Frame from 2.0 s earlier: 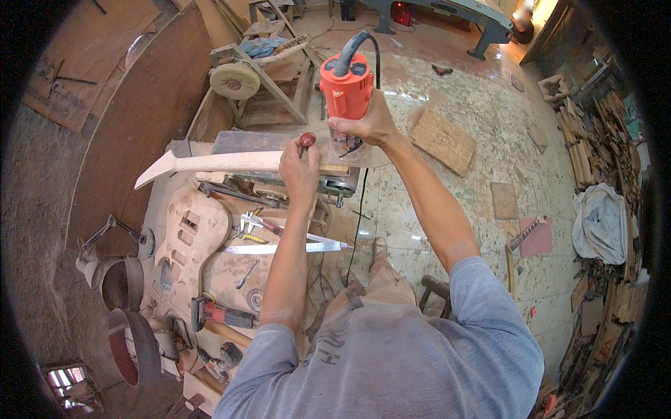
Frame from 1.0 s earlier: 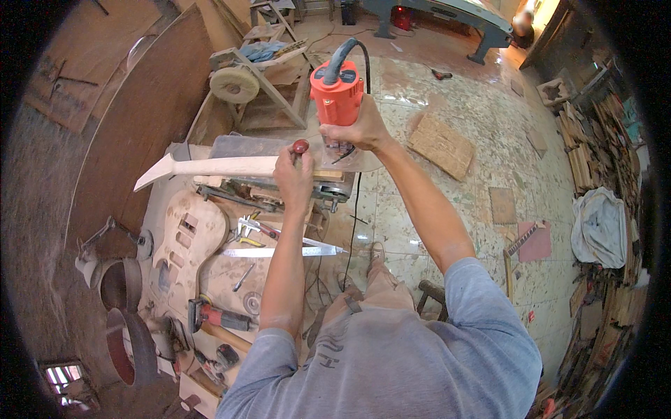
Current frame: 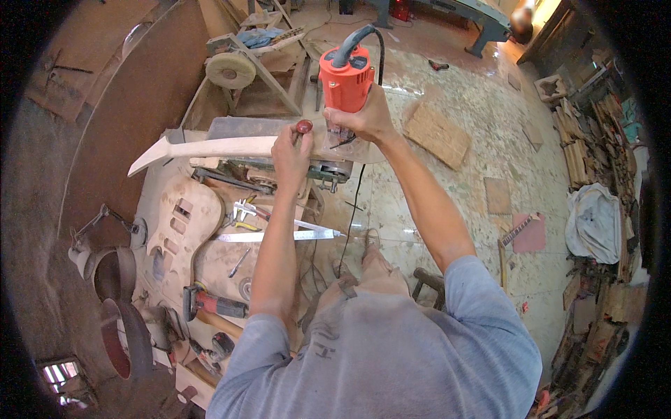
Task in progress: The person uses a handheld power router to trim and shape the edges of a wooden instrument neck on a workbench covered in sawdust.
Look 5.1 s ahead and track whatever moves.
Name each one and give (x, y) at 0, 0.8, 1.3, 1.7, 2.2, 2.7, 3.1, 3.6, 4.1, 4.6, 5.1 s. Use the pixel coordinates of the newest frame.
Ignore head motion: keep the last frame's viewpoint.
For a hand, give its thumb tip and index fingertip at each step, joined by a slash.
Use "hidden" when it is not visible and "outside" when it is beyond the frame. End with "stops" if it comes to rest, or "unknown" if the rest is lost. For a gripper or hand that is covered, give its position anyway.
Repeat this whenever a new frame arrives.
orange handheld power router: (345, 92) (351, 102) (354, 105) (354, 105) (354, 105) (357, 101) (352, 97) (344, 91) (343, 89) (344, 87) (350, 88)
right hand: (326, 116)/(334, 93) (322, 125)/(335, 104) (321, 126)/(337, 107) (320, 125)/(336, 111) (322, 124)/(339, 108) (326, 122)/(338, 99) (326, 117)/(335, 93) (325, 112)/(331, 91) (324, 112)/(332, 87) (324, 110)/(326, 83) (327, 110)/(331, 90)

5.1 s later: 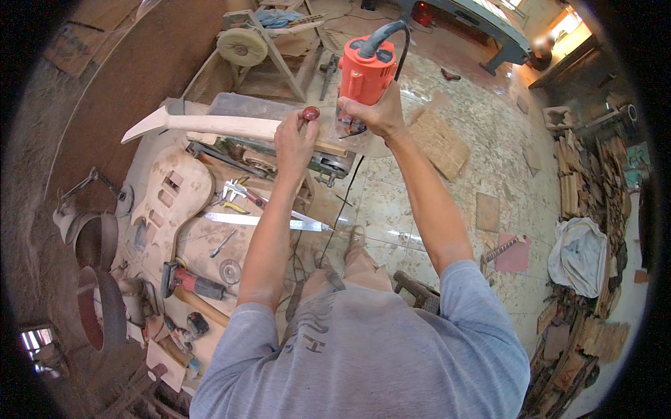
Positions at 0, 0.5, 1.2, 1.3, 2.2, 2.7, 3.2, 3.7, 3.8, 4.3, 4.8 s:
orange handheld power router: (364, 84) (365, 88) (507, 136) (506, 142) (483, 143) (484, 144) (485, 145) (492, 151) (494, 154) (498, 166) (490, 150)
pale wooden guitar neck: (238, 127) (238, 127) (238, 127) (236, 127) (230, 126) (232, 121) (233, 118) (234, 116) (232, 114) stops
left hand: (314, 120)/(307, 116) (316, 120)/(310, 114) (318, 143)/(312, 116) (320, 149)/(312, 118) (313, 149)/(309, 122) (316, 134)/(312, 119) (321, 126)/(311, 116) (326, 131)/(310, 115) (328, 129)/(310, 113) (320, 100)/(313, 105) (319, 99)/(314, 105)
right hand: (339, 102)/(346, 82) (335, 106)/(349, 84) (486, 117)/(516, 112) (486, 124)/(517, 120) (475, 130)/(491, 128) (477, 133)/(491, 129) (479, 134)/(494, 130) (486, 138)/(503, 134) (489, 141)/(506, 136) (490, 151)/(511, 146) (479, 134)/(498, 128)

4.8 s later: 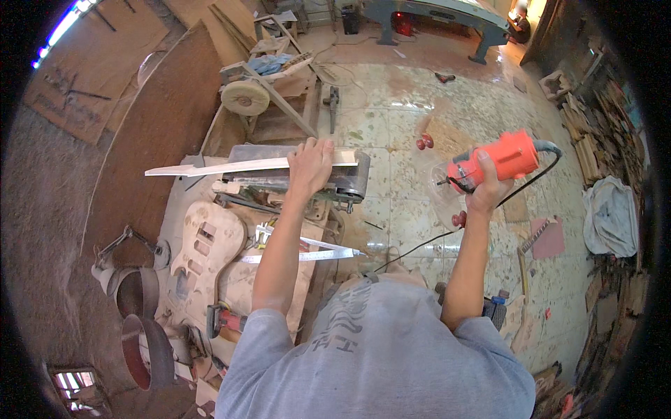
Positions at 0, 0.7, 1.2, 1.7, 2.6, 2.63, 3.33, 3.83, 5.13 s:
orange handheld power router: (495, 163) (435, 122) (360, 124) (350, 120) (353, 114) (353, 114) (351, 113) (357, 110) (376, 112)
left hand: (329, 143)/(326, 147) (330, 160)/(327, 154) (340, 165)/(323, 141) (330, 158)/(321, 145) (326, 155)/(319, 147) (325, 155)/(318, 147) (324, 156)/(316, 149) (325, 154)/(317, 148) (336, 156)/(326, 147)
right hand: (482, 152)/(500, 138) (406, 125)/(423, 112) (341, 146)/(353, 125) (333, 144)/(345, 120) (339, 136)/(343, 114) (338, 137)/(343, 114) (337, 137)/(339, 112) (340, 137)/(338, 104) (352, 134)/(356, 100)

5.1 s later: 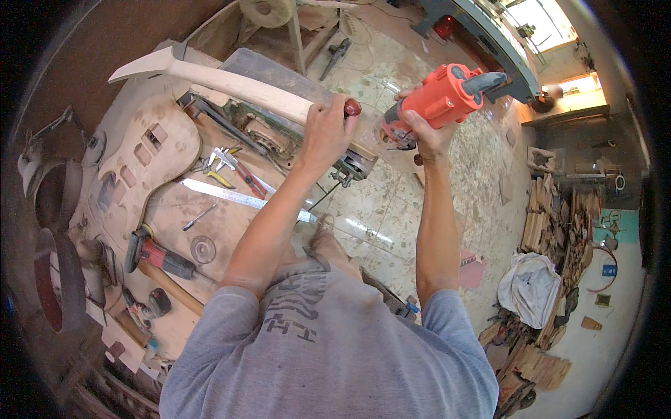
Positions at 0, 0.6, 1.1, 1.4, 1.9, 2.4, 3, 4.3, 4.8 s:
orange handheld power router: (432, 105) (432, 101) (430, 98) (428, 96) (429, 99) (431, 103) (434, 111) (441, 136) (441, 136)
right hand: (404, 112)/(422, 81) (406, 109)/(421, 80) (405, 108)/(418, 78) (403, 107)/(417, 76) (404, 109)/(417, 78) (403, 112)/(424, 76) (404, 116)/(427, 85) (410, 127)/(445, 106) (403, 127)/(441, 105)

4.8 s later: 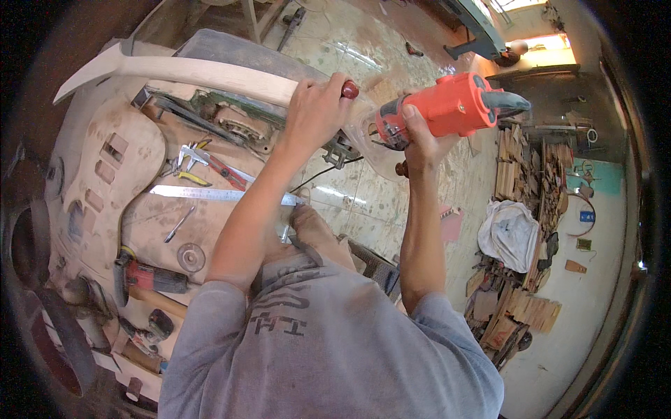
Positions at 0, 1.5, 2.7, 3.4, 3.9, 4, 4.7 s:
orange handheld power router: (438, 111) (431, 103) (428, 97) (428, 96) (427, 93) (427, 90) (427, 96)
right hand: (404, 105)/(439, 81) (402, 105)/(432, 75) (399, 103)/(430, 73) stops

